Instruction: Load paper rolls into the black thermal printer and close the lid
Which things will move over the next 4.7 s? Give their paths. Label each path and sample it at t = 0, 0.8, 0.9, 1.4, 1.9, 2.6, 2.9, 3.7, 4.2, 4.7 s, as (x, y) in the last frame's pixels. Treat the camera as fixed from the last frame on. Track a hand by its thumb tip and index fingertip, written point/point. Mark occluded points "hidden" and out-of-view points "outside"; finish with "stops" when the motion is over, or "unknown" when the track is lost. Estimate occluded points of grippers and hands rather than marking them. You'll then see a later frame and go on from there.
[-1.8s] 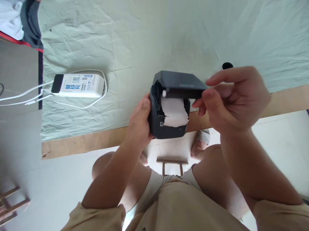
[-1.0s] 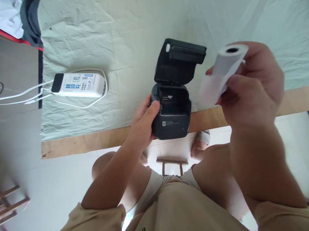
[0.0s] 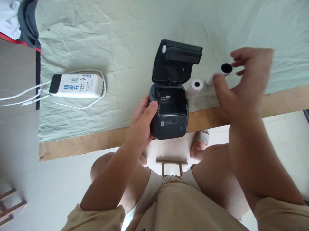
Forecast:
thin white paper roll with wide black core: (220, 74) (211, 82) (179, 97) (171, 106) (172, 109) (172, 109) (176, 122) (174, 124) (172, 125) (176, 114)
left hand: (155, 99)/(163, 96) (156, 98)/(162, 99) (155, 99)/(161, 99) (157, 98)/(163, 98) (158, 103)/(159, 92) (174, 123)/(154, 87) (173, 123)/(154, 87) (150, 97)/(161, 99) (150, 98)/(156, 107) (153, 97)/(158, 102)
right hand: (215, 79)/(223, 61) (195, 94)/(202, 74) (184, 102)/(181, 91) (180, 106)/(177, 116) (178, 114)/(179, 125) (196, 94)/(210, 55) (199, 91)/(206, 110) (178, 102)/(199, 119) (178, 119)/(203, 120) (191, 100)/(210, 105)

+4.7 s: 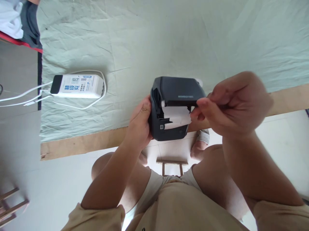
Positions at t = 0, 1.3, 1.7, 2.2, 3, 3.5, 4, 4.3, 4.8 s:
thick white paper roll with narrow core: (199, 83) (199, 83) (199, 83) (194, 87) (173, 101) (170, 109) (173, 110) (176, 125) (174, 125)
thin white paper roll with wide black core: (175, 114) hidden (228, 73) stops
left hand: (152, 97)/(158, 102) (153, 99)/(163, 98) (152, 98)/(163, 98) (151, 98)/(163, 97) (163, 103)/(166, 95) (168, 113)/(158, 90) (176, 122)/(156, 86) (173, 122)/(155, 88) (164, 106)/(165, 93)

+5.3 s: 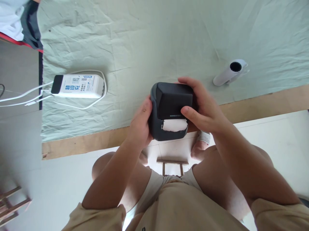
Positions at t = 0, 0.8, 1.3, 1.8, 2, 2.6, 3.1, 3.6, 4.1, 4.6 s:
thick white paper roll with narrow core: (175, 124) (174, 108) (175, 110) (223, 73) (213, 78) (197, 83) stops
thin white paper roll with wide black core: (229, 73) (229, 73) (229, 73) (229, 73) (229, 73) (229, 73) (248, 59) (172, 103) (169, 108) (172, 108)
left hand: (149, 96)/(162, 97) (152, 94)/(157, 104) (161, 100)/(170, 104) (151, 96)/(163, 100) (152, 96)/(163, 99) (153, 97)/(163, 100) (152, 98)/(162, 101) (161, 101)/(165, 98) (167, 115)/(160, 95) (173, 124)/(158, 90)
right hand: (179, 111)/(175, 81) (195, 95)/(201, 86) (178, 108)/(172, 99) (213, 73)/(208, 66) (193, 84)/(203, 81) (217, 77)/(234, 47) (221, 79)/(249, 45) (184, 102)/(181, 109) (166, 130)/(171, 124) (189, 100)/(194, 80)

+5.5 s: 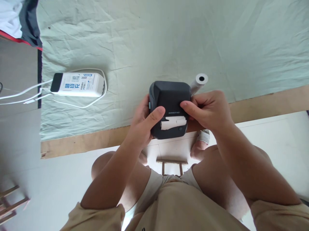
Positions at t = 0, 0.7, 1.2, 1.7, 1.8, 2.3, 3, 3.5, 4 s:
thick white paper roll with narrow core: (199, 83) (199, 83) (199, 83) (199, 83) (199, 83) (199, 83) (199, 83) (198, 83) (218, 70)
thin white paper roll with wide black core: (173, 123) (174, 124) (171, 123) (173, 106) (175, 105) (180, 105) (228, 70) stops
left hand: (165, 106)/(164, 93) (148, 95)/(159, 103) (147, 97)/(152, 107) (149, 96)/(156, 102) (151, 96)/(157, 103) (160, 99)/(169, 97) (154, 100)/(166, 93) stops
right hand: (175, 103)/(203, 116) (190, 96)/(194, 120) (179, 116)/(206, 111) (202, 88)/(219, 100) (192, 89)/(203, 95) (193, 92)/(193, 78) (214, 79)/(226, 62) (192, 91)/(193, 73) (203, 87)/(220, 54)

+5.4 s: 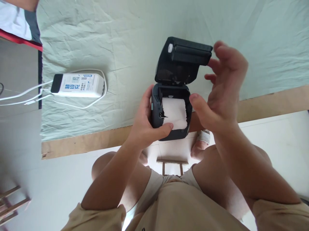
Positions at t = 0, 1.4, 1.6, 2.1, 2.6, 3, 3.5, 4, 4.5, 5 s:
thick white paper roll with narrow core: (174, 108) (174, 122) (171, 122) (175, 105) (179, 112) (218, 76) (204, 80) stops
thin white paper roll with wide black core: (227, 71) (227, 71) (227, 71) (227, 71) (227, 71) (227, 71) (227, 71) (232, 68) (175, 100) (171, 109)
left hand: (176, 124)/(156, 86) (148, 95)/(160, 98) (151, 94)/(160, 97) (151, 94)/(162, 97) (161, 100)/(168, 97) (153, 97)/(161, 93) (154, 97)/(161, 96) (154, 97)/(162, 96) (167, 107)/(162, 94) (158, 103)/(161, 96)
right hand: (192, 96)/(206, 60) (181, 110)/(175, 84) (176, 117)/(177, 84) (194, 88)/(199, 90) (184, 114)/(174, 99) (196, 80)/(204, 76) (208, 81)/(214, 63) (217, 74)/(226, 56) (182, 101)/(173, 105) (183, 114)/(176, 118)

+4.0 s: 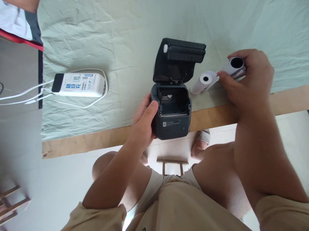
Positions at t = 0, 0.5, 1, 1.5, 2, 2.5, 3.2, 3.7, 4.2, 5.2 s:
thin white paper roll with wide black core: (232, 68) (177, 99) (173, 108) (174, 109) (179, 123) (175, 123) (174, 120) (170, 122) (176, 105) hidden
left hand: (155, 96)/(163, 96) (169, 106)/(163, 93) (160, 102)/(162, 95) (177, 125)/(162, 94) (174, 123)/(162, 93) (166, 109)/(165, 94) (145, 93)/(162, 98) (144, 95)/(150, 109) (151, 96)/(158, 106) (154, 98)/(167, 95)
right hand: (218, 74)/(227, 56) (183, 100)/(175, 105) (184, 113)/(178, 117) (193, 100)/(200, 90) (195, 90)/(207, 106) (178, 103)/(204, 106) (185, 102)/(201, 107) (178, 121)/(197, 107) (185, 99)/(189, 98) unknown

